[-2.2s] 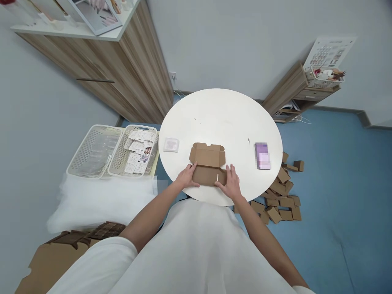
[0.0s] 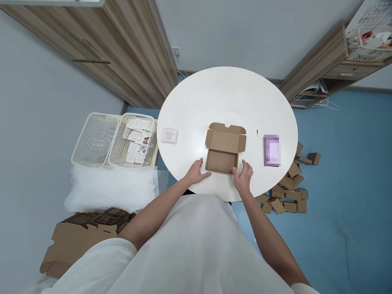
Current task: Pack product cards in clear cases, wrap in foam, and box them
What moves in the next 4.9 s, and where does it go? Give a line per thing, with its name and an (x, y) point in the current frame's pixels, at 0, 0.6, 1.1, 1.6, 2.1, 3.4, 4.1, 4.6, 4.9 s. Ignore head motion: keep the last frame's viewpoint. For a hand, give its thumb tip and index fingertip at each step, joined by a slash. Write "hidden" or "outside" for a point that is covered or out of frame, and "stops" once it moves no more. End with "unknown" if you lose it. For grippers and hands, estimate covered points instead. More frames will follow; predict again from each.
brown cardboard mailer box: (223, 154) (223, 154) (223, 154) (223, 154) (223, 154) (223, 154) (212, 155) (208, 167) (208, 169)
foam-wrapped card case: (170, 136) (171, 136) (172, 138) (206, 144) (221, 162) (208, 166) (208, 166) (208, 166) hidden
left hand: (211, 174)/(205, 160) (166, 139)/(162, 133) (170, 143)/(169, 136) (201, 151)/(199, 142) (215, 169)/(216, 163) (193, 152)/(195, 152) (187, 138)/(202, 144) (196, 160)/(200, 157) (195, 170)/(194, 158)
right hand: (235, 168)/(244, 160) (180, 137)/(182, 137) (176, 142)/(179, 137) (213, 151)/(214, 147) (226, 170)/(224, 163) (234, 167)/(241, 162) (244, 149)/(232, 145) (227, 168)/(227, 160) (220, 177)/(224, 168)

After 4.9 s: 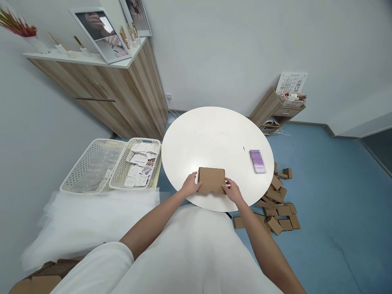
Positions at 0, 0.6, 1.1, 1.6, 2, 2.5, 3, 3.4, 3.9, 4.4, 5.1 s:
brown cardboard mailer box: (211, 180) (212, 180) (213, 182) (215, 182) (215, 182) (214, 181) (220, 184) (220, 184) (222, 174) (223, 169) (255, 189)
left hand: (201, 183)/(197, 173) (198, 191)/(199, 176) (203, 181)/(201, 182) (204, 179)/(201, 170) (203, 172)/(204, 179) (203, 178)/(203, 175) (208, 192)/(209, 181) (214, 193)/(207, 183) (216, 185)/(213, 175) (216, 177)/(213, 172) (245, 190)/(241, 182)
right hand: (224, 185)/(225, 178) (222, 195)/(227, 183) (229, 183)/(226, 184) (229, 177)/(233, 187) (229, 178)/(226, 185) (228, 185)/(227, 178) (231, 197)/(233, 187) (233, 196)/(237, 186) (235, 184)/(234, 178) (235, 176)/(234, 173) (269, 199)/(268, 197)

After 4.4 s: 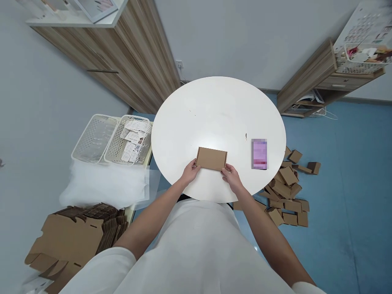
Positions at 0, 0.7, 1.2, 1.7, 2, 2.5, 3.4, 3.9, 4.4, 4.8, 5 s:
brown cardboard mailer box: (211, 158) (243, 187) (288, 212) hidden hidden hidden hidden hidden hidden hidden hidden
left hand: (200, 167)/(200, 160) (229, 186)/(229, 176) (278, 209)/(277, 199) (306, 224)/(301, 206) (265, 214)/(261, 199) (183, 204)/(184, 193) (130, 190)/(133, 186) (113, 177)/(117, 172) (132, 155)/(133, 152) (135, 155)/(135, 152) (132, 156)/(131, 153)
right hand: (223, 169)/(225, 165) (255, 203)/(257, 200) (299, 229)/(296, 226) (320, 233)/(331, 232) (291, 226)/(298, 220) (202, 201)/(205, 188) (152, 177)/(151, 172) (129, 166)/(129, 162) (137, 153)/(136, 152) (134, 157)/(130, 154) (131, 152)/(126, 150)

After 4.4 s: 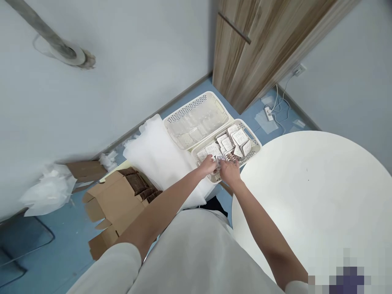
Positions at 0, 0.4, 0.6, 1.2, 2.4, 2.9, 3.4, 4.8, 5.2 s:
product card with purple nails: (217, 162) (213, 161) (213, 160) (215, 163) outside (308, 290) (281, 249) (250, 192) (251, 188)
left hand: (217, 166)/(214, 157) (214, 163)/(214, 157) (210, 160)/(210, 155) (209, 161)/(207, 155) outside/(310, 287) outside/(310, 276) (271, 253)/(279, 235) (241, 197)/(246, 184) (242, 191)/(248, 179)
right hand: (223, 169)/(220, 163) (217, 169)/(212, 159) (219, 164)/(214, 155) (223, 160)/(222, 157) outside/(317, 292) outside/(315, 278) (276, 260)/(288, 243) (245, 203)/(257, 193) (246, 199)/(258, 189)

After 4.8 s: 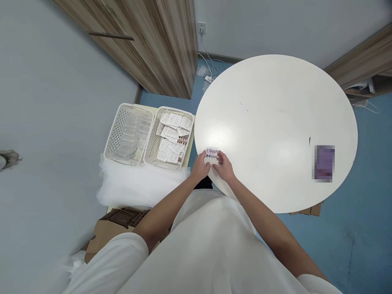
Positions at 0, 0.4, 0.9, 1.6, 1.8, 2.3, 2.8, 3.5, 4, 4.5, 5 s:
clear hinged plastic case: hidden hidden hidden hidden hidden hidden hidden hidden (123, 151) (121, 163) (172, 217)
left hand: (208, 163)/(206, 150) (206, 158)/(205, 146) (206, 160)/(205, 148) (218, 184)/(215, 173) (223, 202)/(218, 190) (189, 218)/(186, 205) (152, 218)/(150, 204) (119, 159)/(118, 147) (124, 154)/(120, 145) (115, 168)/(114, 162) (165, 216)/(160, 202)
right hand: (214, 165)/(218, 150) (212, 161)/(217, 147) (215, 166)/(220, 152) (241, 199)/(237, 191) (243, 204)/(238, 197) (208, 205)/(204, 195) (176, 203)/(176, 193) (127, 154)/(127, 147) (124, 154)/(126, 148) (127, 167)/(127, 155) (178, 224)/(179, 207)

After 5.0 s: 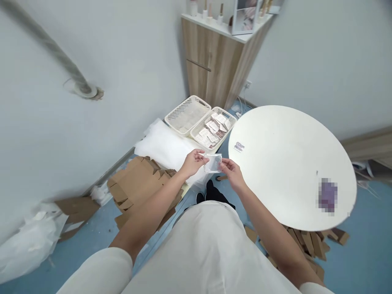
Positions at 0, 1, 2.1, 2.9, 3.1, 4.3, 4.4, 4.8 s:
clear hinged plastic case: (213, 163) (296, 186) (297, 186) (303, 188) (308, 188) (297, 183) (294, 183) (281, 183)
left hand: (209, 160)/(204, 153) (290, 180)/(284, 175) (293, 182)/(289, 176) (296, 198)/(298, 177) (298, 197)/(298, 177) (290, 198)/(285, 182) (288, 197)/(283, 181) (273, 193)/(270, 181)
right hand: (221, 164)/(219, 160) (310, 191)/(307, 193) (299, 199)/(302, 188) (305, 201)/(309, 190) (313, 200)/(314, 190) (313, 186)/(298, 182) (310, 190)/(298, 184) (286, 198)/(285, 189)

